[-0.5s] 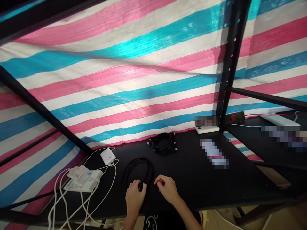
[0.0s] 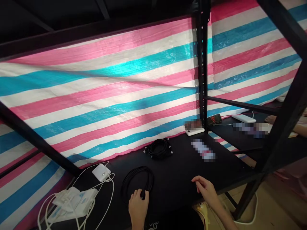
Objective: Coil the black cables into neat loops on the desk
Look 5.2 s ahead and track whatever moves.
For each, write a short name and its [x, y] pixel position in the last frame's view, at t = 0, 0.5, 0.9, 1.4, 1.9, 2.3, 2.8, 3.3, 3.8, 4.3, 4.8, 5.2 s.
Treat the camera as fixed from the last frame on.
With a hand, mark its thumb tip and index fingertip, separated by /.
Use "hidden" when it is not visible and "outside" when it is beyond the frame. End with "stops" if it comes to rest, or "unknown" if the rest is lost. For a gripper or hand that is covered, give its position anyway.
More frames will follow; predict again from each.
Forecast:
black cable with silver plugs: [138, 183] [138, 182] [138, 182] [139, 182] [145, 183] [153, 192] [141, 183] [147, 189] [157, 183] [156, 167] [145, 172] [139, 181]
left hand: [144, 191]/[143, 191] [145, 191]/[144, 193] [146, 190]/[145, 193] [146, 190]/[146, 194] [156, 191]/[151, 198] [164, 206]/[164, 212] unknown
right hand: [195, 181]/[191, 183] [189, 177]/[186, 178] [179, 171]/[176, 173] [178, 167]/[176, 169] [169, 171]/[169, 176] [157, 176]/[156, 180] [138, 192]/[148, 206] [153, 213]/[170, 208] [164, 186]/[168, 204] [207, 151]/[200, 150] [205, 150]/[195, 145] [181, 162]/[173, 153]

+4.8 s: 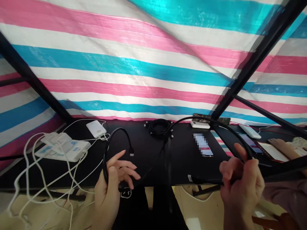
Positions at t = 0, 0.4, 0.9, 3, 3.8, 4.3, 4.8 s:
black cable with silver plugs: [163, 153] [153, 159] [151, 163] [158, 163] [156, 168] [143, 158] [157, 169]
left hand: [115, 166]/[124, 153] [120, 180]/[135, 168] [122, 179]/[132, 175] [150, 204]/[151, 223] [168, 170]/[169, 168] [145, 171]/[154, 174] [142, 166]/[150, 176]
right hand: [254, 159]/[231, 146] [222, 161]/[206, 146] [187, 164]/[179, 154] [178, 163]/[174, 156] [153, 195]/[154, 192] [167, 178]/[164, 177] [174, 175]/[187, 144]

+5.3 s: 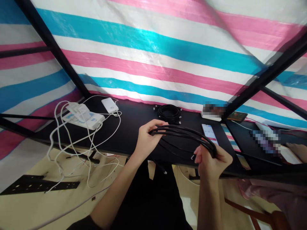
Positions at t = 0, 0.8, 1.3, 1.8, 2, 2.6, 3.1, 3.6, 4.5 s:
black cable with silver plugs: [182, 139] [183, 138] [192, 133] [175, 143] [172, 146] [189, 142] [176, 163] [180, 151] [179, 145]
left hand: [166, 126]/[167, 128] [168, 122]/[154, 138] [176, 125]/[171, 144] [155, 129]/[153, 138] [155, 132]/[153, 143] [174, 136]/[169, 147] [190, 159]/[195, 163] [162, 148]/[162, 150] unknown
right hand: [199, 139]/[198, 153] [191, 145]/[196, 156] [214, 140]/[212, 161] [187, 140]/[192, 140] [186, 141]/[193, 151] [214, 142]/[206, 159] [211, 177]/[200, 200] [205, 151]/[196, 152] [195, 138]/[191, 131]

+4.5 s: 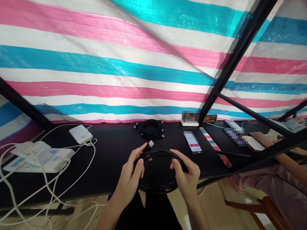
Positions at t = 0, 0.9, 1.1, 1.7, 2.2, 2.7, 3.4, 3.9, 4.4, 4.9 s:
black cable with silver plugs: [159, 170] [167, 174] [167, 176] [153, 170] [151, 160] [156, 160] [147, 139] [150, 128] stops
right hand: [174, 158]/[169, 151] [179, 167]/[177, 164] [180, 166]/[177, 164] [171, 161]/[171, 162] [169, 160]/[163, 184] [170, 153]/[164, 166] [171, 152]/[166, 159] stops

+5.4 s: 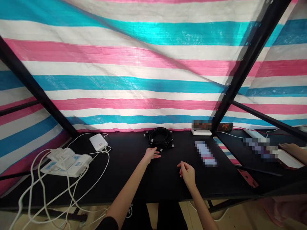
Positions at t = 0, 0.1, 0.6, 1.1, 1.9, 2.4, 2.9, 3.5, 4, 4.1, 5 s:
left hand: [157, 147]/[157, 148] [157, 145]/[158, 147] [156, 145]/[157, 146] [163, 151]/[160, 150] [141, 168]/[144, 171] [139, 165]/[142, 167] [139, 166]/[141, 174] stops

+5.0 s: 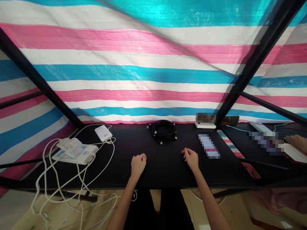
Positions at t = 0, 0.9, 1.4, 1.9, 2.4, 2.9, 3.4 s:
right hand: [184, 148]/[182, 153] [184, 148]/[181, 153] [184, 148]/[181, 153] [184, 148]/[181, 153] [184, 148]/[182, 153] [185, 149]/[182, 154] [186, 154]/[183, 160]

